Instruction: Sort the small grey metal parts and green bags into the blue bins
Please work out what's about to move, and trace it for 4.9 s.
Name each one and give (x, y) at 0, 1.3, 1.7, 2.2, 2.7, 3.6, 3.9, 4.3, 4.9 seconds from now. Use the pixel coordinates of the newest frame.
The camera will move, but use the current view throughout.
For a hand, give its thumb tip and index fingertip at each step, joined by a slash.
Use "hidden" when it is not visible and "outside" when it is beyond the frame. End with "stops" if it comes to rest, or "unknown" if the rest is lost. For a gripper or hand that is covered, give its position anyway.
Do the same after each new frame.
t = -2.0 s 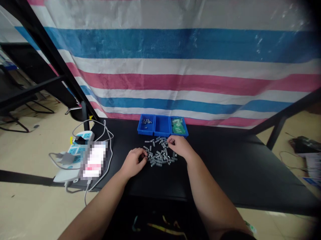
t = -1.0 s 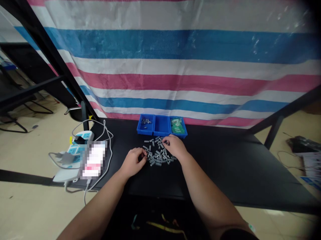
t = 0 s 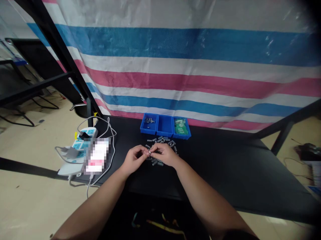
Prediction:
small shiny metal part: hidden hidden (151, 146) (159, 143) (167, 123) hidden hidden hidden hidden
left hand: (149, 153)/(149, 154) (144, 149)/(144, 152) (145, 149)/(145, 153) stops
right hand: (150, 155)/(151, 153) (154, 149)/(152, 148) (152, 148)/(150, 149) (157, 143)/(158, 144) (162, 138)/(161, 137) (167, 122)/(166, 123) (168, 124)/(166, 124) (163, 124)/(162, 123) (164, 141)/(163, 142)

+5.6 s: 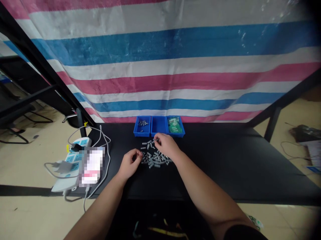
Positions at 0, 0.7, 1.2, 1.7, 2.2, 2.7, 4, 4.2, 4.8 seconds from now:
right hand: (156, 141)/(154, 140) (157, 139)/(155, 138) (160, 143)/(159, 140) (156, 142)/(156, 140) (154, 145)/(153, 144) (153, 141)/(151, 138) (150, 140)/(149, 137) (154, 149)/(152, 149) (151, 147)/(149, 145)

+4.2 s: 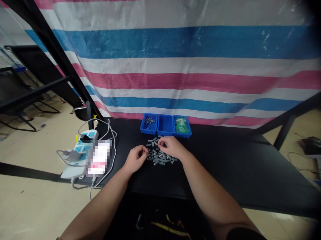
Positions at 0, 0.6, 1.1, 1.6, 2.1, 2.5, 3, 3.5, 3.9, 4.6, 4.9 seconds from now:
right hand: (160, 146)/(158, 146) (157, 145)/(155, 142) (156, 139)/(154, 131) (155, 153)/(153, 152) (156, 154)/(155, 155) (156, 153)/(156, 154) (157, 152)/(155, 149) (153, 149)/(152, 149) (156, 142)/(152, 142) (155, 135)/(156, 129) (155, 152)/(153, 151)

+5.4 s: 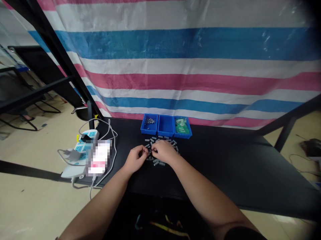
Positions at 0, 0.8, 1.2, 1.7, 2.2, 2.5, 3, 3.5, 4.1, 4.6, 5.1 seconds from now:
right hand: (153, 150)/(153, 151) (153, 147)/(150, 146) (149, 149)/(148, 147) (158, 148)/(155, 146) (152, 154)/(150, 153) (152, 157)/(152, 157) (156, 153)/(155, 154) (153, 148)/(151, 147) (157, 155)/(156, 155) (154, 147)/(151, 141) (152, 151)/(151, 151)

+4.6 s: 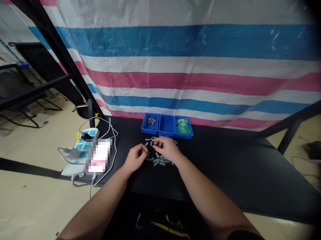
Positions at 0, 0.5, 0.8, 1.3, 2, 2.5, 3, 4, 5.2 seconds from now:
right hand: (154, 146)/(152, 140) (152, 151)/(151, 151) (160, 153)/(158, 153) (155, 145)/(153, 140) (153, 152)/(152, 152) (155, 143)/(155, 134) (164, 150)/(161, 151) (158, 147)/(159, 148) (161, 152)/(160, 151)

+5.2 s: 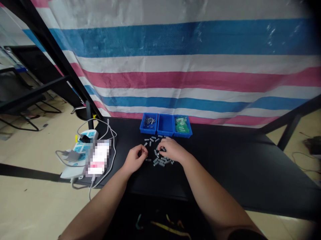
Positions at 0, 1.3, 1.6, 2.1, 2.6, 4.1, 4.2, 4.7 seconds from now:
small shiny metal part: hidden hidden hidden (157, 153) (158, 147) hidden hidden hidden
right hand: (160, 151)/(159, 151) (160, 151)/(159, 152) (155, 145)/(153, 138) (160, 155)/(159, 154) (161, 151)/(159, 151) (169, 154)/(169, 153) (169, 154)/(168, 154) (167, 148)/(165, 149)

